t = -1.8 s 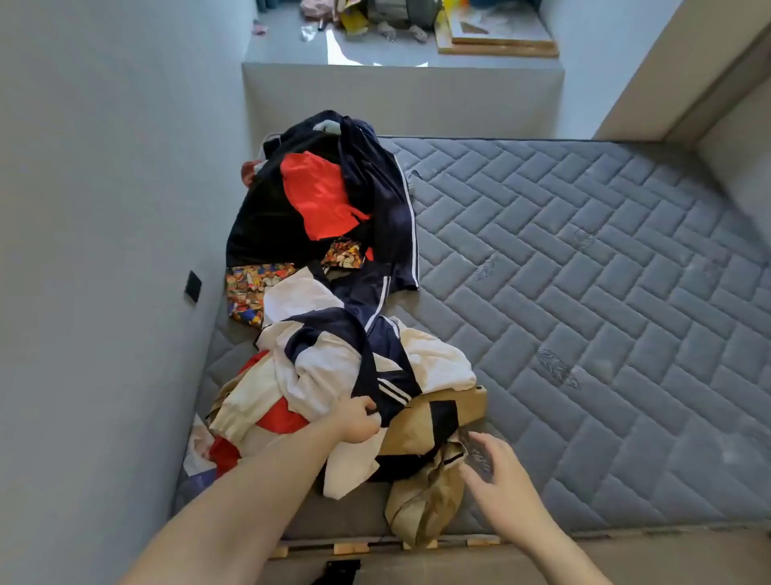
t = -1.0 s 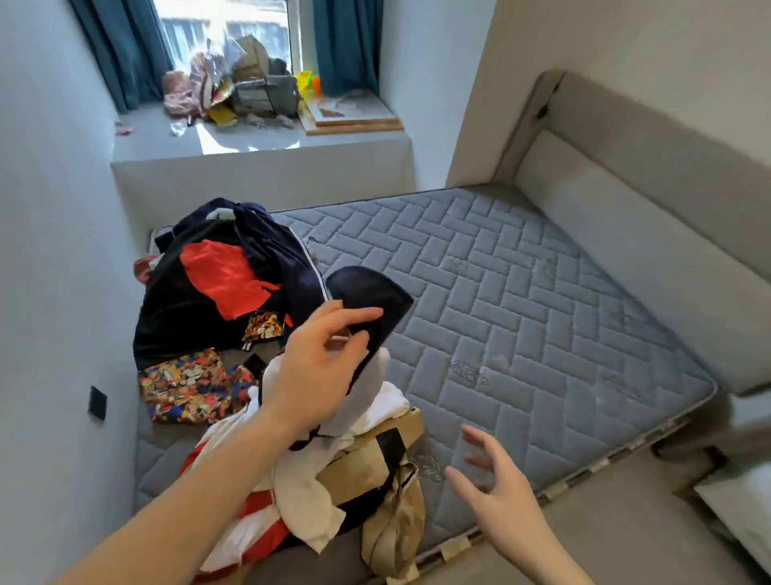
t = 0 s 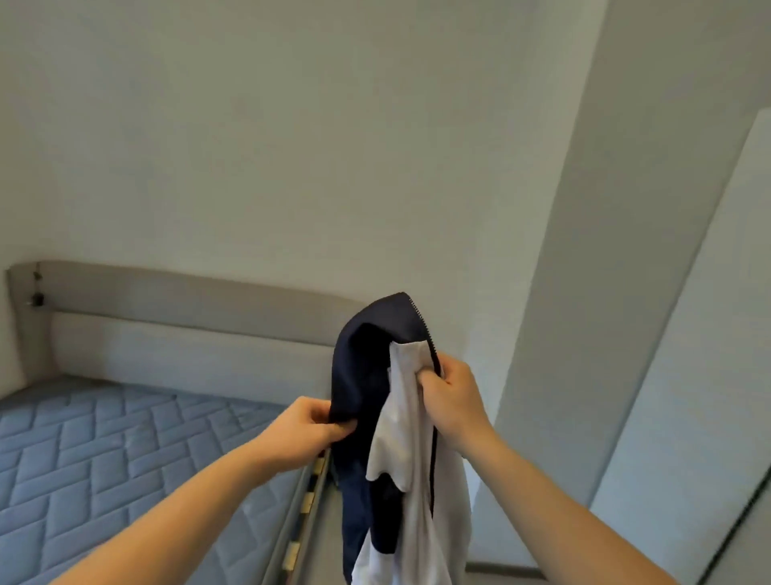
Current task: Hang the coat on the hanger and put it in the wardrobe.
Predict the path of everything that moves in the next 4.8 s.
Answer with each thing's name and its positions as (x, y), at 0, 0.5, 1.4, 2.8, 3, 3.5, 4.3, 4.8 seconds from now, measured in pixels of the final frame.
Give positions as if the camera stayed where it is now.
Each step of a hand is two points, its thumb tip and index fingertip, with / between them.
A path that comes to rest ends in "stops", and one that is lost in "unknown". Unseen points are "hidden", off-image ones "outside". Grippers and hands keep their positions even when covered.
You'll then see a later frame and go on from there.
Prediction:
navy and white zip jacket: (398, 452) (510, 416) (582, 384) (624, 377) (600, 392) (556, 425) (572, 435) (586, 430)
white wardrobe door with black handle: (747, 549) (747, 549) (747, 549) outside outside outside outside outside
left hand: (358, 425)/(355, 433) (459, 331)/(464, 346) (639, 339)/(630, 346) (659, 341)/(650, 348) (644, 353)/(637, 359) (618, 386)/(614, 394) (618, 387)/(605, 381) (616, 354)/(606, 365)
right hand: (424, 372)/(433, 386) (586, 367)/(578, 390) (767, 432)/outside (767, 409)/outside (733, 411)/(751, 412) (764, 478)/(767, 495) (663, 421)/(646, 422) (679, 436)/(682, 440)

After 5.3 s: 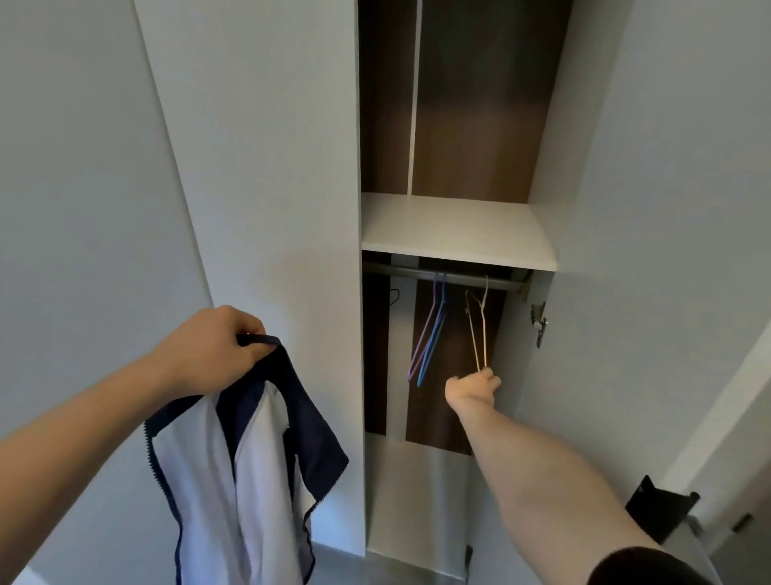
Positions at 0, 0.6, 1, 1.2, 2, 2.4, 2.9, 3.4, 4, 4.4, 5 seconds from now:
navy and white zip jacket: (241, 470) (286, 396) (292, 410) (270, 444) outside outside outside outside outside outside outside
peach wire hanger: (479, 332) (477, 329) (481, 331) (481, 340) outside (245, 507) (233, 423) (187, 517) outside outside (115, 565)
left hand: (271, 341)/(259, 362) (295, 318)/(296, 330) (296, 330)/(293, 344) (280, 352)/(273, 371) outside outside outside outside outside outside outside
right hand: (458, 380)/(487, 371) (467, 371)/(471, 373) (467, 352)/(464, 357) (463, 371)/(461, 374) outside outside (265, 553)/(311, 564) outside outside outside outside

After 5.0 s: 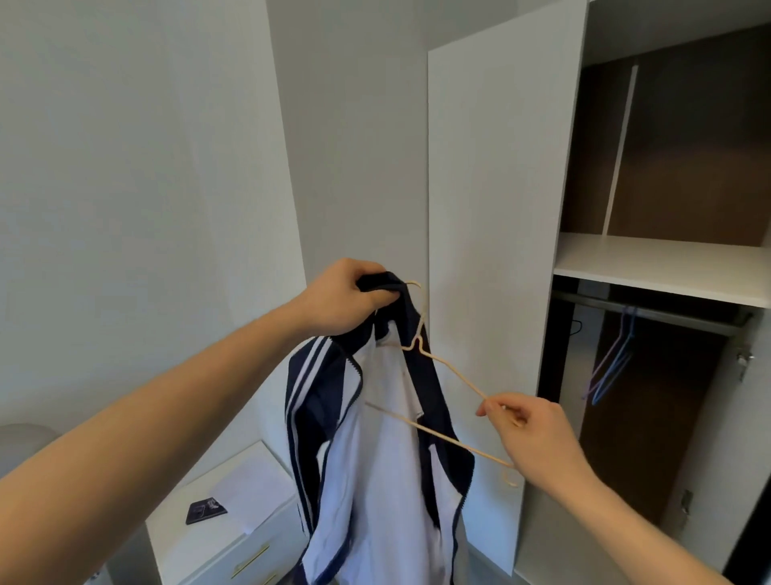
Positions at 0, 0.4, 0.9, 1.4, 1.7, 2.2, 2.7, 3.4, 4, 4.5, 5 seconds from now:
navy and white zip jacket: (379, 440) (389, 434) (372, 434) (357, 434) (375, 432) (378, 406) (421, 404) (527, 434) (568, 423) (574, 414) (557, 443)
peach wire hanger: (424, 386) (448, 364) (445, 364) (452, 351) (400, 367) (390, 274) (443, 277) (527, 348) (581, 351) (587, 352) (555, 366)
plain white wardrobe door: (494, 277) (494, 277) (494, 277) (494, 277) (494, 277) (494, 277) (494, 277) (494, 277) (497, 232) (491, 234) (473, 268)
left hand: (391, 291)/(397, 295) (406, 367)/(396, 361) (366, 309)/(349, 315) (379, 285)/(344, 291) (324, 310)/(290, 312) (344, 293)/(317, 312) (390, 288)/(369, 306) (484, 346)/(495, 332) (539, 316)/(560, 293) (533, 318)/(555, 297) (483, 341)/(500, 320)
right hand: (486, 402)/(479, 419) (499, 396)/(499, 424) (502, 390)/(485, 402) (428, 462)/(432, 449) (518, 360)/(515, 356) (413, 420)/(401, 386) (502, 344)/(522, 368) (586, 421)/(608, 439) (616, 423)/(630, 439) (623, 422)/(633, 435) (611, 425)/(625, 442)

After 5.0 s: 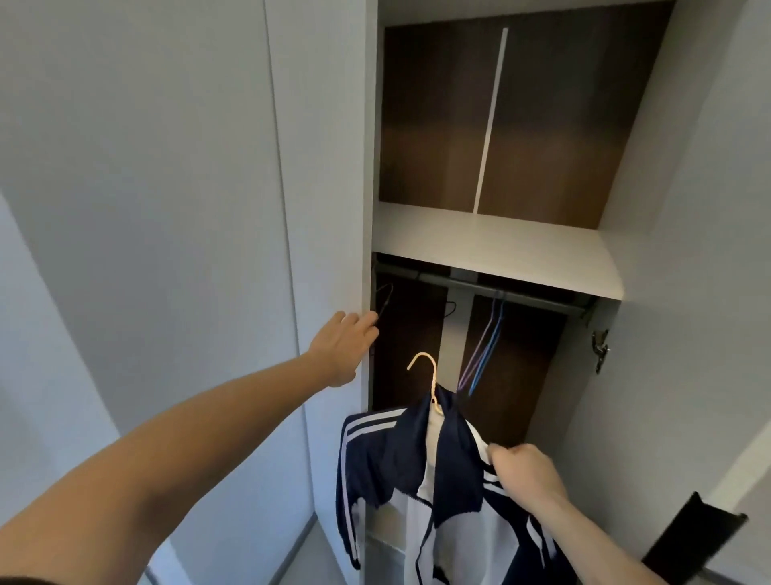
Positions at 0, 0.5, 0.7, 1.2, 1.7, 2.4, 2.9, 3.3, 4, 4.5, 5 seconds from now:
navy and white zip jacket: (440, 495) (414, 528) (402, 510) (386, 461) (404, 403) (432, 363) (417, 378) (423, 360) stops
peach wire hanger: (434, 388) (421, 402) (407, 389) (400, 350) (435, 296) (445, 289) (451, 286) stops
plain white wardrobe door: (331, 265) (258, 286) (238, 282) (229, 232) stops
blue wire hanger: (487, 352) (487, 352) (487, 352) (487, 352) (487, 352) (487, 352) (487, 352) (487, 352) (489, 352) (498, 344) (478, 372)
left hand: (349, 359)/(369, 329) (247, 399)/(251, 358) (217, 400)/(225, 362) (279, 342)/(282, 309) (355, 278)/(367, 243) (377, 269)/(391, 237) (375, 272)/(391, 238) (377, 275)/(391, 238) (376, 277)/(391, 239) (376, 280)/(390, 240) (366, 370)/(379, 330)
right hand: (493, 453)/(509, 478) (473, 462)/(477, 488) (450, 452)/(453, 468) (415, 423)/(419, 434) (432, 363)/(433, 366) (446, 329)/(447, 334) (427, 354)/(431, 358) (464, 348)/(462, 343) (472, 361)/(473, 367) (482, 365)/(477, 361) (453, 407)/(447, 410)

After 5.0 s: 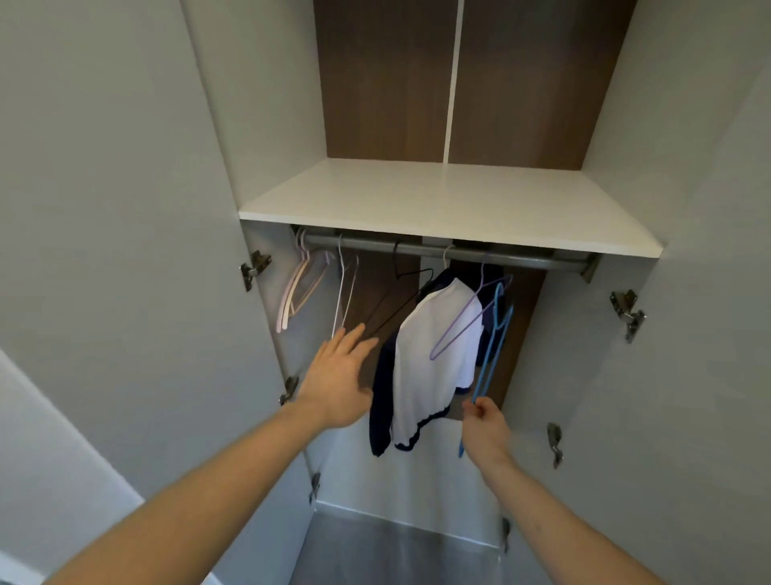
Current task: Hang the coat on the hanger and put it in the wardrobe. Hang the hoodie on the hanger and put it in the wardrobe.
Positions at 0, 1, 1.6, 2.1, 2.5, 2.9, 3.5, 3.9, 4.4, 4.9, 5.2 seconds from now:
blue wire hanger: (488, 356) outside hidden hidden hidden hidden hidden hidden hidden hidden hidden
left hand: (367, 389)/(373, 333) outside unknown
right hand: (474, 409)/(470, 416) outside unknown

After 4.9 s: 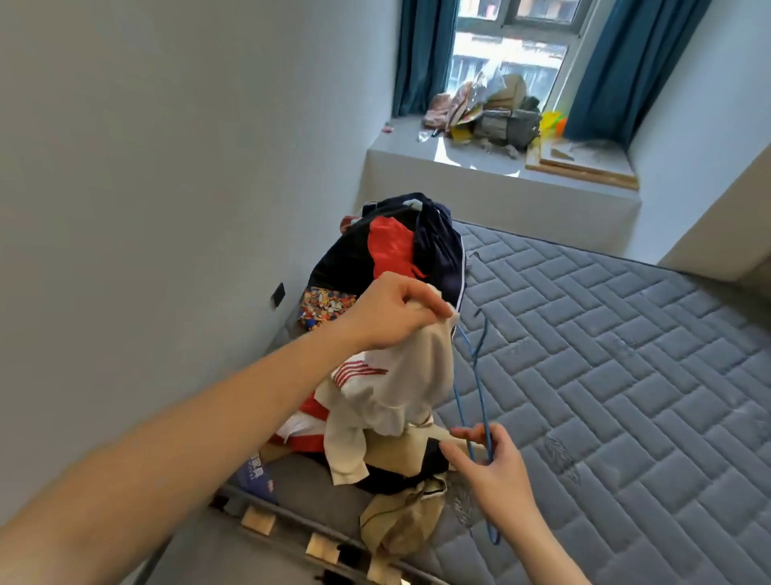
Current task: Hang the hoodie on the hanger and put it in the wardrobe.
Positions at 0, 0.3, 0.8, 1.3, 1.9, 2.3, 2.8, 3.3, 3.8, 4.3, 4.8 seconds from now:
blue wire hanger: (475, 404) (502, 431) outside outside (758, 87) (547, 207) (510, 237) (674, 293) (613, 391) (520, 380) (412, 412)
cream hoodie with red stripes: (392, 380) (407, 379) (499, 324) (499, 340) (464, 401) (419, 459) (417, 477) (423, 476) (349, 447) (311, 393) (318, 395)
left hand: (438, 314)/(453, 313) (513, 206)/(560, 199) outside unknown
right hand: (439, 443)/(464, 443) (420, 448)/(470, 409) (662, 290)/(712, 308) (666, 395)/(703, 341) (647, 320)/(746, 312) (508, 393)/(541, 418) (483, 390)/(519, 387) (609, 424)/(685, 426) (615, 471)/(632, 462) (553, 407)/(519, 456) (541, 502)/(485, 519)

